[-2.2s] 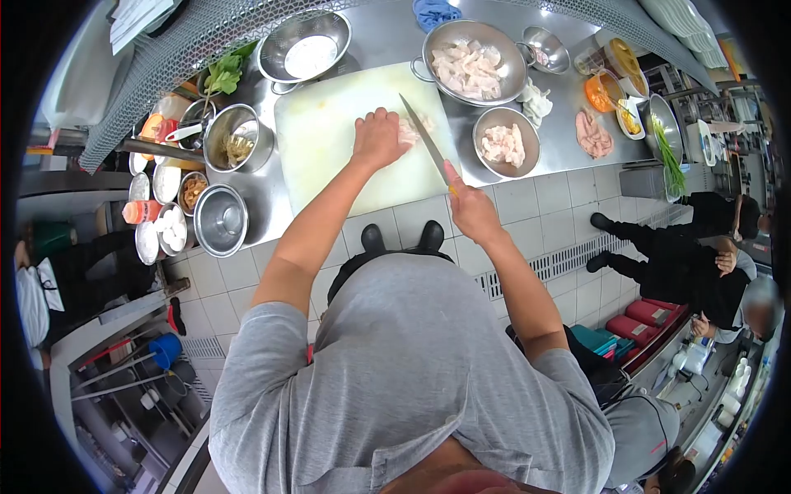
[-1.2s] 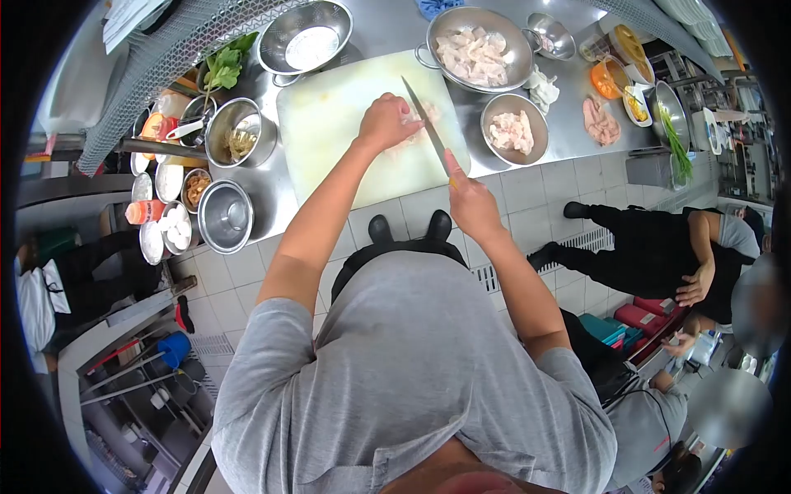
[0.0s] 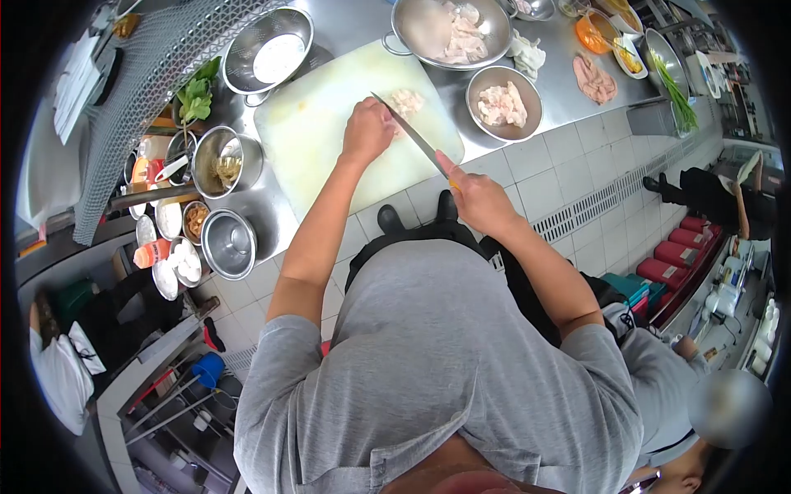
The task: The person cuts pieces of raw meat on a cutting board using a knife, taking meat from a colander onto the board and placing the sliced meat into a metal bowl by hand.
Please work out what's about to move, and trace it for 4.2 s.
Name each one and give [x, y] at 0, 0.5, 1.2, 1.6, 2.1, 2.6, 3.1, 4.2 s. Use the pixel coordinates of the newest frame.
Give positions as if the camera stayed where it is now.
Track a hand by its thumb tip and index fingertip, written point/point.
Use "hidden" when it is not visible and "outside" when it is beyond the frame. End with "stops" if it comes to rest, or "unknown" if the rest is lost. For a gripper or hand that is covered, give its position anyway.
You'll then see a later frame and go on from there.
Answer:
yellow-handled knife: [425, 147] [413, 139] [415, 145] [408, 144] [405, 142] [400, 146] [394, 133] [393, 137]
left hand: [388, 127]/[385, 120] [389, 126]/[386, 120] [387, 136]/[381, 127] [386, 136]/[381, 128] [377, 141]/[374, 131] [373, 139]/[372, 132] [372, 149]/[365, 138] [369, 148]/[363, 137]
right hand: [456, 191]/[442, 152] [441, 181]/[425, 143] [450, 187]/[429, 150] [437, 186]/[422, 151] [439, 182]/[422, 144] [430, 183]/[413, 149] [424, 173]/[407, 134] [423, 173]/[405, 137]

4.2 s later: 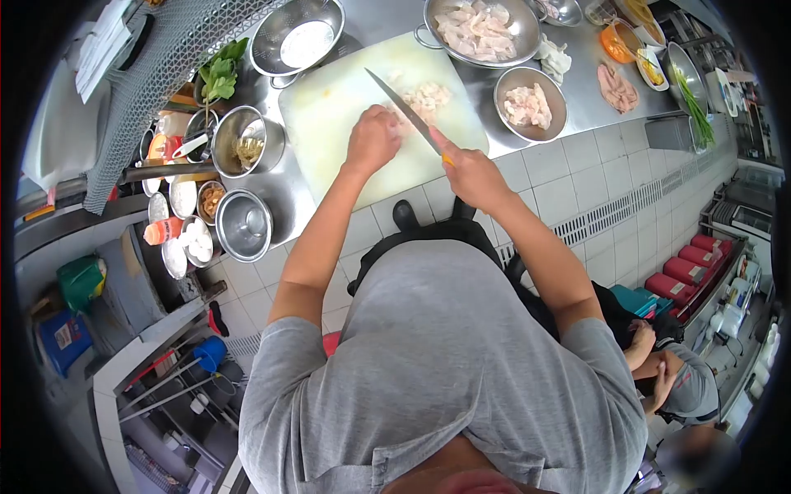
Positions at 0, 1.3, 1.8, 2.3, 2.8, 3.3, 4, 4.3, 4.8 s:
yellow-handled knife: [421, 127] [406, 130] [414, 151] [404, 145] [408, 154] [406, 153] [408, 163] [406, 171] [443, 136]
portion of raw pink meat: [418, 105] [415, 108] [413, 109] [411, 110] [409, 114] [408, 118] [408, 118] [408, 118] [392, 129]
left hand: [395, 138]/[390, 127] [389, 137]/[385, 128] [383, 138]/[379, 132] [387, 137]/[380, 133] [382, 147]/[374, 142] [356, 153]/[349, 146] [339, 160]/[331, 153] [332, 154]/[326, 148] [336, 160]/[328, 154]
right hand: [448, 166]/[433, 129] [431, 162]/[416, 126] [449, 192]/[429, 156] [440, 188]/[420, 151] [437, 191]/[425, 159] [450, 198]/[426, 161] [447, 207]/[426, 172] [448, 206]/[423, 171] [480, 173]/[459, 134]

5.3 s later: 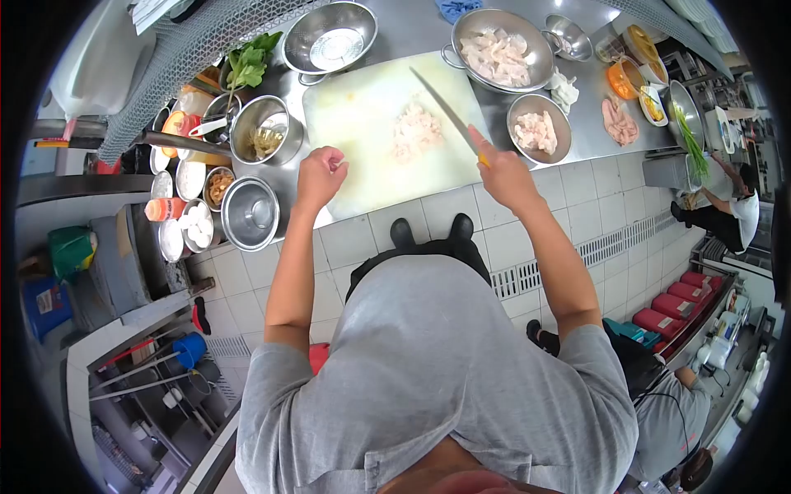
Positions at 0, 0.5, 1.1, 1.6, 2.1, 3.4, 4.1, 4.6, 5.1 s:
yellow-handled knife: [461, 127] [480, 148] [461, 171] [432, 164] [575, 162] [504, 171] [506, 166] [491, 154] [465, 160]
portion of raw pink meat: [417, 131] [417, 131] [417, 131] [435, 121] [601, 129] hidden hidden hidden hidden
portion of raw pink meat: hidden hidden hidden hidden hidden hidden [520, 41] [441, 125] [410, 132]
left hand: [345, 166]/[339, 158] [374, 172]/[357, 131] [387, 174]/[380, 124] [416, 152]/[397, 121] [543, 138]/[542, 103] [517, 56]/[519, 41] [517, 46]/[510, 37] [455, 122]/[439, 115] [399, 132]/[397, 121]
right hand: [483, 165]/[472, 125] [509, 191]/[493, 150] [474, 224]/[474, 184] [444, 209]/[447, 163] [575, 202]/[584, 164] [518, 214]/[514, 174] [526, 207]/[517, 169] [508, 190]/[501, 151] [486, 197]/[477, 156]

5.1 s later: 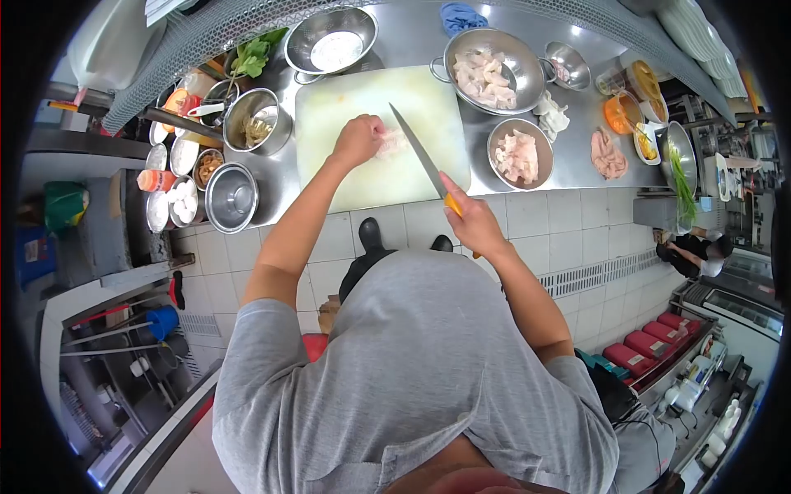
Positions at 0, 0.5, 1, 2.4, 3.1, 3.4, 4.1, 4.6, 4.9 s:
yellow-handled knife: [434, 174] [449, 174] [444, 173] [435, 173] [429, 168] [426, 174] [411, 165] [420, 178] [409, 169]
left hand: [379, 139]/[379, 129] [382, 138]/[388, 124] [390, 143]/[380, 131] [390, 142]/[388, 142] [390, 143]/[385, 137] [390, 150]/[386, 144] [383, 145]/[380, 141] stops
right hand: [450, 212]/[445, 172] [459, 209]/[459, 172] [457, 208]/[454, 170] [450, 209]/[446, 170] [445, 207]/[440, 169] [443, 209]/[436, 171] [430, 200]/[419, 166] [443, 213]/[432, 176] [432, 201]/[417, 167]

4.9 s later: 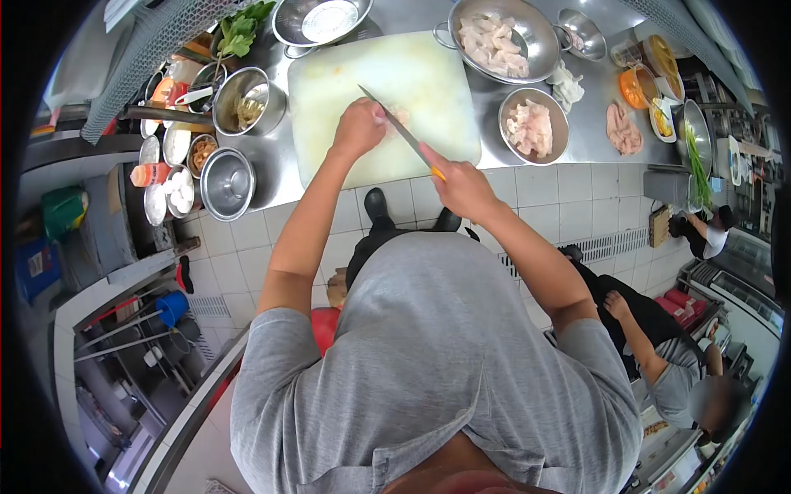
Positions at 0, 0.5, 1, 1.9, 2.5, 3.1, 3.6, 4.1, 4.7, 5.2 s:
yellow-handled knife: [414, 143] [429, 157] [421, 149] [397, 118] [482, 176] [460, 154] [444, 131] [435, 138] [422, 138] [410, 140]
portion of raw pink meat: [393, 119] [392, 118] [390, 119] [382, 118] [398, 118] [415, 113] [417, 114] stops
left hand: [378, 126]/[379, 118] [377, 122]/[376, 115] [370, 117]/[368, 113] [370, 123]/[372, 111] [386, 125]/[385, 110] [413, 126]/[404, 106] [404, 128]/[395, 119] [400, 132]/[393, 123] [396, 137]/[386, 128] [372, 142]/[364, 136]
right hand: [440, 178]/[423, 142] [455, 195]/[441, 157] [449, 188]/[434, 150] [417, 147]/[405, 111] [509, 215]/[496, 181] [471, 194]/[470, 157] [456, 182]/[455, 140] [444, 191]/[438, 151] [440, 202]/[434, 153] [428, 200]/[422, 154]

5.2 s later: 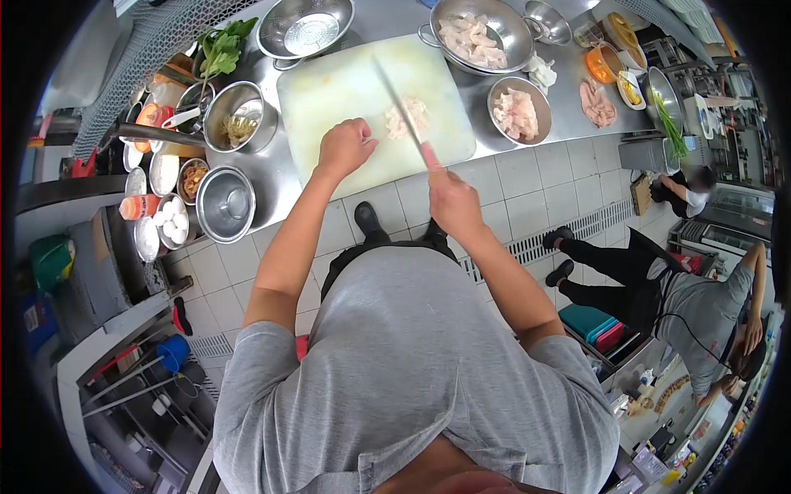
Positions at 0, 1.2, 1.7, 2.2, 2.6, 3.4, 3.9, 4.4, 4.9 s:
yellow-handled knife: [414, 133] [440, 125] [436, 133] [438, 147] [429, 160] [539, 152] [392, 95] stops
portion of raw pink meat: [405, 119] [405, 119] [406, 117] [398, 124] [399, 120] [534, 110] hidden hidden hidden
left hand: [373, 143]/[363, 138] [373, 137]/[363, 134] [384, 140]/[374, 132] [397, 147]/[376, 115] [406, 138]/[387, 104] [484, 106]/[480, 80] [346, 129]/[336, 117] [399, 111]/[393, 100] [497, 56]/[497, 44]
right hand: [438, 189]/[429, 145] [470, 178]/[460, 132] [471, 170]/[451, 134] [477, 187]/[455, 148] [457, 194]/[448, 153] [550, 192]/[554, 155] [469, 140]/[471, 144] [739, 334]/[697, 343] [726, 294]/[689, 299]

